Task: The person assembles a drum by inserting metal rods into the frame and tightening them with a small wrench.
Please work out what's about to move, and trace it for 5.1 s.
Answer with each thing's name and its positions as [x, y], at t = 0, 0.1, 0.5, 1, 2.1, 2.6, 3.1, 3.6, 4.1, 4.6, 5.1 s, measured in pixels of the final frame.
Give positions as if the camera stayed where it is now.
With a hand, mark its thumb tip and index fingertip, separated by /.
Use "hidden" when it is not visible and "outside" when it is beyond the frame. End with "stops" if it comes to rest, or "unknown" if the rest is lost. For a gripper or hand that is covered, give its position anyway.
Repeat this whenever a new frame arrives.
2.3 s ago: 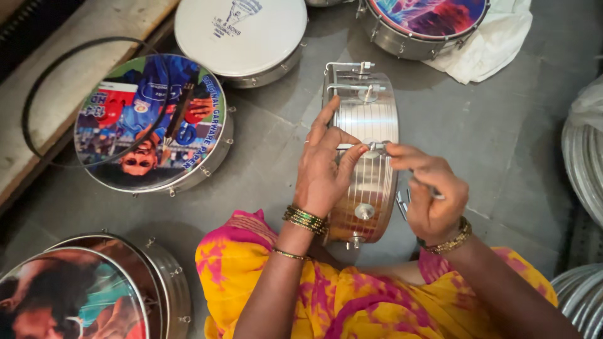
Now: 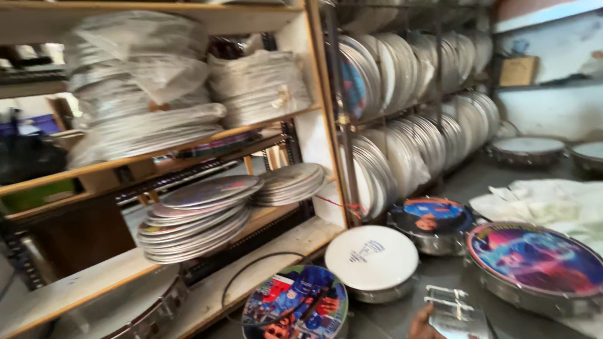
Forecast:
steel drum shell: [457, 318] [458, 325] outside outside outside outside outside outside outside [468, 313] [479, 311]
hooked metal rod: hidden hidden outside [463, 338] outside outside outside outside stops
left hand: outside/[446, 337] outside/[447, 337] outside/[463, 337] outside/[462, 337] outside outside outside [409, 326]/[411, 334] outside outside/[433, 331] [438, 311]/[432, 296]

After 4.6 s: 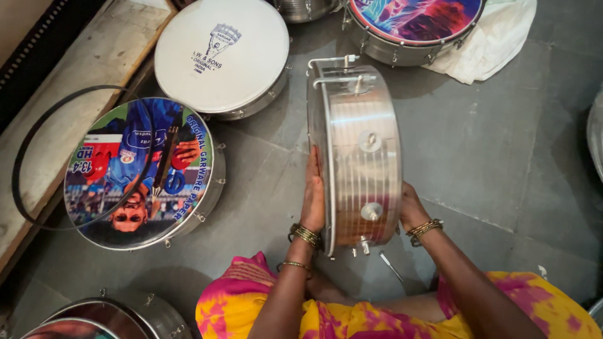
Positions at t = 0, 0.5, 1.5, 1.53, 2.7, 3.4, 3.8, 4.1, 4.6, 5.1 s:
steel drum shell: [358, 155] [379, 164] [454, 264] [445, 263] [337, 204] [407, 308] hidden hidden hidden hidden
small wrench: hidden hidden hidden hidden hidden hidden [482, 214] [460, 194] [416, 181] [402, 181]
hooked metal rod: hidden hidden [322, 151] [319, 154] [319, 164] [336, 166] [360, 192] [366, 199] [371, 206] [362, 201]
left hand: [316, 180]/[312, 152] [316, 146]/[307, 119] [316, 158]/[314, 152] [313, 160]/[312, 154] [309, 172]/[306, 169] [326, 175]/[322, 162] [357, 200]/[343, 189] [359, 204]/[351, 193] [366, 211]/[355, 201] [357, 203]/[349, 195]
right hand: [381, 192]/[377, 183] [387, 180]/[383, 176] [359, 214]/[356, 214] [360, 212]/[356, 211] [357, 157]/[348, 160] [401, 172]/[393, 173] [498, 197]/[498, 180] [485, 164]/[488, 147] [431, 142]/[430, 129] [399, 170]/[405, 154]

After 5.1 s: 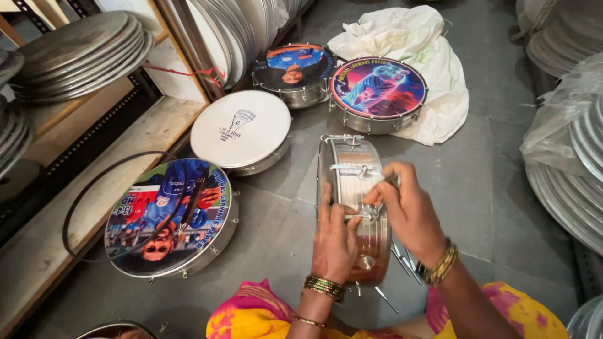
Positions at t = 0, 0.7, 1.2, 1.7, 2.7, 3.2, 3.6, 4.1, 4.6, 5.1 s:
small wrench: [384, 193] [392, 188] [379, 182] [378, 183] [378, 185] [389, 186] [400, 187] [396, 183] [392, 179] [370, 190]
hooked metal rod: [360, 215] [360, 215] [360, 214] [352, 205] [362, 216] [360, 212] [366, 214] [361, 212] [351, 208] [349, 209]
left hand: [357, 217]/[350, 211] [356, 216]/[349, 210] [356, 213]/[349, 208] [347, 208]/[339, 202] [358, 217]/[350, 210] [355, 213]/[348, 207] [362, 214]/[353, 209] [356, 213]/[350, 207] [345, 209]/[336, 204] [343, 210]/[337, 204]
right hand: [381, 185]/[384, 175] [397, 173]/[390, 152] [375, 169]/[366, 156] [377, 251]/[375, 253] [373, 174]/[362, 161] [381, 249]/[379, 249] [408, 173]/[404, 152] [385, 202]/[383, 194] [400, 166]/[396, 146] [368, 187]/[361, 174]

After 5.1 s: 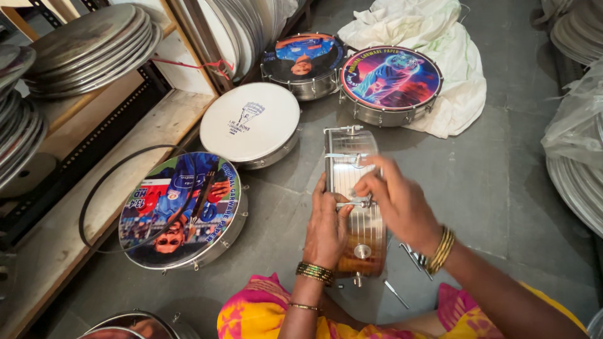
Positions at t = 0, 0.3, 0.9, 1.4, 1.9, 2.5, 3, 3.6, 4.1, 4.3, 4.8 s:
steel drum shell: [356, 200] [353, 199] [359, 207] [347, 204] [341, 206] [343, 205] [356, 201] [366, 202] stops
hooked metal rod: [353, 203] [351, 204] [355, 208] [345, 204] [339, 207] [340, 208] [351, 202] [365, 204] stops
left hand: [347, 205]/[341, 198] [346, 205]/[337, 199] [349, 209]/[340, 205] [339, 206]/[330, 202] [337, 210]/[327, 204] [336, 211]/[327, 202] [347, 206]/[340, 197] [359, 206]/[351, 198] [355, 208]/[344, 191] [355, 208]/[333, 191] [359, 207]/[333, 202]
right hand: [372, 182]/[365, 168] [374, 239]/[379, 241] [369, 163]/[363, 151] [377, 249]/[378, 254] [366, 233]/[356, 192] [358, 211]/[355, 200] [368, 215]/[369, 199] [385, 254]/[380, 210] [380, 217]/[384, 205] [380, 215]/[387, 203] [381, 212]/[387, 199]

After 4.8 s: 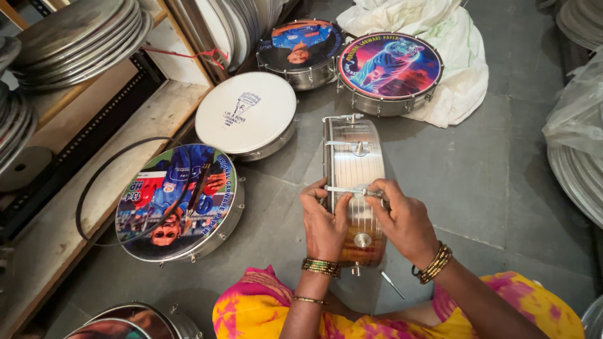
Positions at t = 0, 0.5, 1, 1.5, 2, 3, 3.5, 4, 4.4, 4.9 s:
steel drum shell: [356, 191] [347, 189] [351, 191] [346, 196] [343, 180] [354, 220] [355, 227] [352, 224] [349, 219] [352, 228]
small wrench: hidden hidden hidden hidden hidden [425, 183] [390, 188] [371, 189] [382, 188] [398, 187]
hooked metal rod: [351, 190] [374, 188] [372, 175] [403, 182] [406, 243] hidden hidden hidden hidden hidden
hooked metal rod: hidden hidden hidden hidden hidden [354, 207] [361, 220] [359, 220] stops
left hand: [348, 195]/[322, 191] [334, 191]/[317, 181] [336, 195]/[328, 180] [330, 199]/[318, 185] [323, 180]/[329, 147] [347, 211]/[347, 206] [357, 224]/[352, 216] [356, 224]/[350, 215] [352, 222]/[344, 216] [350, 224]/[345, 219]
right hand: [369, 200]/[376, 186] [391, 195]/[397, 184] [387, 166]/[382, 159] [397, 185]/[391, 174] [406, 225]/[405, 225] [434, 160]/[430, 157] [389, 163]/[388, 149] [358, 170]/[360, 161] [375, 248]/[379, 248] [406, 169]/[405, 155]

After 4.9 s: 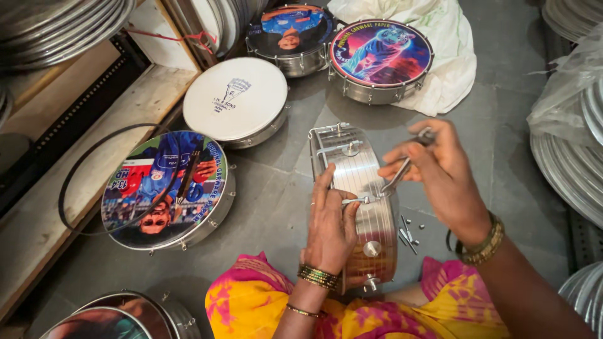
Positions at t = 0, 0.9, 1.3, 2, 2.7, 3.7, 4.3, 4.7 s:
small wrench: [405, 165] [378, 166] [382, 169] [398, 173] [378, 165] [374, 162] [385, 275] [380, 163]
right hand: [415, 147]/[414, 132] [369, 147]/[369, 129] [381, 153]/[377, 140] [412, 157]/[413, 134] [371, 147]/[364, 138] [364, 142]/[355, 134] [386, 254]/[380, 247] [381, 142]/[373, 129]

